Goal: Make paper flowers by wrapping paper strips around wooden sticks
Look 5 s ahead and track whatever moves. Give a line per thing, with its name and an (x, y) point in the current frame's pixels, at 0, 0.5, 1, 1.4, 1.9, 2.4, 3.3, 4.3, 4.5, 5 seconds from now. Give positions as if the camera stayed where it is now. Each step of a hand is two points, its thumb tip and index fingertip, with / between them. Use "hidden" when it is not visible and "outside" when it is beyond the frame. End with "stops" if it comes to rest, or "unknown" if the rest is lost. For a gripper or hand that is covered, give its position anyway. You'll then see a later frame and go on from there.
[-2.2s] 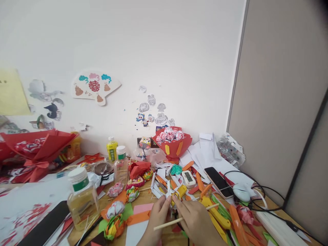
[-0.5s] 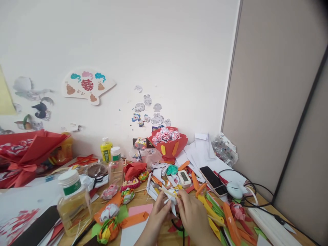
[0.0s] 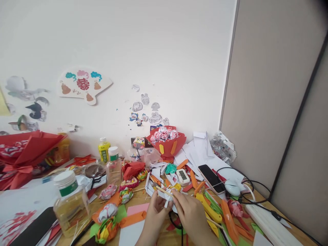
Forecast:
left hand: (173, 200)/(167, 193) (172, 199)/(165, 191) (174, 200)/(167, 195) (172, 201)/(167, 193) (174, 201)/(170, 198) (174, 201)/(168, 200) (171, 201)/(165, 198) (167, 207)/(165, 192) (169, 203)/(165, 192) (168, 202)/(163, 195)
right hand: (177, 198)/(172, 191) (175, 200)/(168, 194) (172, 198)/(171, 198) (175, 192)/(174, 206) (174, 197)/(172, 200) (175, 199)/(172, 204) (173, 204)/(166, 196) (175, 193)/(173, 194) (174, 194)/(172, 193) (173, 195)/(173, 197)

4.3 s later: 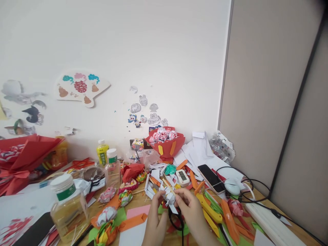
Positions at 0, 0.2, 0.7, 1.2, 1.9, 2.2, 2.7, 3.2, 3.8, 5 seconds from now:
wooden stick: (173, 191) (173, 192) (170, 194) (167, 197) (167, 199) (166, 199) (179, 200) (181, 200) (181, 197) (182, 197)
left hand: (166, 209)/(165, 194) (169, 204)/(165, 193) (168, 204)/(163, 196) (166, 204)/(161, 197) (164, 206)/(163, 200) (165, 205)/(162, 201) (165, 205)/(160, 199) (166, 207)/(163, 200) (166, 207)/(163, 201) (171, 202)/(166, 191)
right hand: (175, 194)/(172, 194) (174, 195)/(172, 194) (172, 196)/(173, 198) (174, 202)/(168, 202) (170, 203)/(170, 202) (169, 202)/(170, 203) (171, 199)/(169, 202) (171, 198)/(173, 205) (171, 203)/(173, 205) (176, 199)/(175, 203)

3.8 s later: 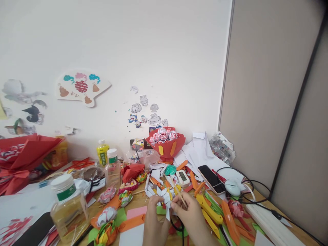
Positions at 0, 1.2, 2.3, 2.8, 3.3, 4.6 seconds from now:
wooden stick: (181, 198) (183, 198) (181, 197) (180, 196) (175, 212) (175, 214)
white and yellow paper flower: (167, 199) (169, 197) (170, 196) (170, 196) (168, 193) (164, 190)
left hand: (166, 208)/(163, 202) (171, 203)/(166, 191) (171, 202)/(166, 191) (170, 202)/(166, 191) (166, 199)/(162, 188) (159, 195)/(154, 182)
right hand: (172, 203)/(173, 206) (176, 199)/(175, 203) (176, 200)/(177, 203) (176, 199)/(177, 202) (176, 208)/(168, 196) (176, 210)/(167, 193)

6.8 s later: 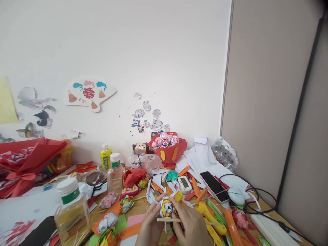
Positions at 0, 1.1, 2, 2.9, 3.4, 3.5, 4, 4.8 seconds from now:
wooden stick: (178, 220) (176, 225) (177, 229) (175, 231) (178, 215) (176, 203) stops
left hand: (160, 204)/(163, 191) (161, 204)/(164, 194) (162, 204)/(166, 195) (162, 203)/(166, 194) (161, 202)/(161, 191) (159, 202)/(160, 190) (157, 200)/(160, 190) (167, 205)/(168, 199)
right hand: (176, 215)/(170, 198) (174, 220)/(168, 205) (175, 221)/(168, 204) (175, 224)/(166, 209) (176, 217)/(174, 199) (182, 207)/(178, 196) (182, 205)/(179, 205) (178, 205)/(176, 204)

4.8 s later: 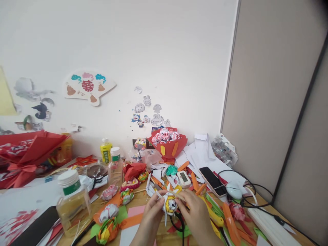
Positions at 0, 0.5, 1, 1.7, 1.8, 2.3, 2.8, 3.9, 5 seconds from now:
wooden stick: (175, 196) (178, 204) (179, 212) (181, 215) (182, 209) (183, 201) (179, 194) (181, 202) (184, 195)
white and yellow paper flower: (170, 204) (170, 203) (170, 202) (167, 198) (168, 198) (171, 196) (170, 198) (169, 205) (170, 202)
left hand: (167, 198)/(168, 193) (167, 200)/(167, 193) (166, 199)/(167, 192) (161, 194)/(163, 189) (162, 196)/(164, 185) (163, 197)/(166, 182) (166, 203)/(165, 193) (165, 198)/(168, 195) (163, 198)/(165, 194)
right hand: (177, 199)/(176, 197) (181, 201)/(175, 200) (181, 204)/(175, 199) (179, 206)/(173, 200) (180, 203)/(175, 202) (181, 199)/(176, 199) (177, 196)/(173, 196) (171, 204)/(175, 206) (174, 197)/(175, 202)

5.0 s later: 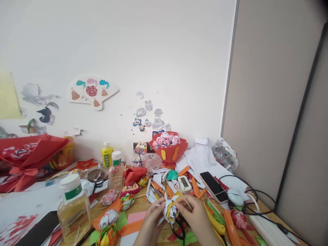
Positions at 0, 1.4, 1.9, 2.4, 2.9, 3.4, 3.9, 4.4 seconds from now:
wooden stick: (184, 201) (175, 206) (174, 209) (175, 210) (175, 210) (176, 206) stops
right hand: (175, 203)/(176, 207) (181, 208)/(177, 208) stops

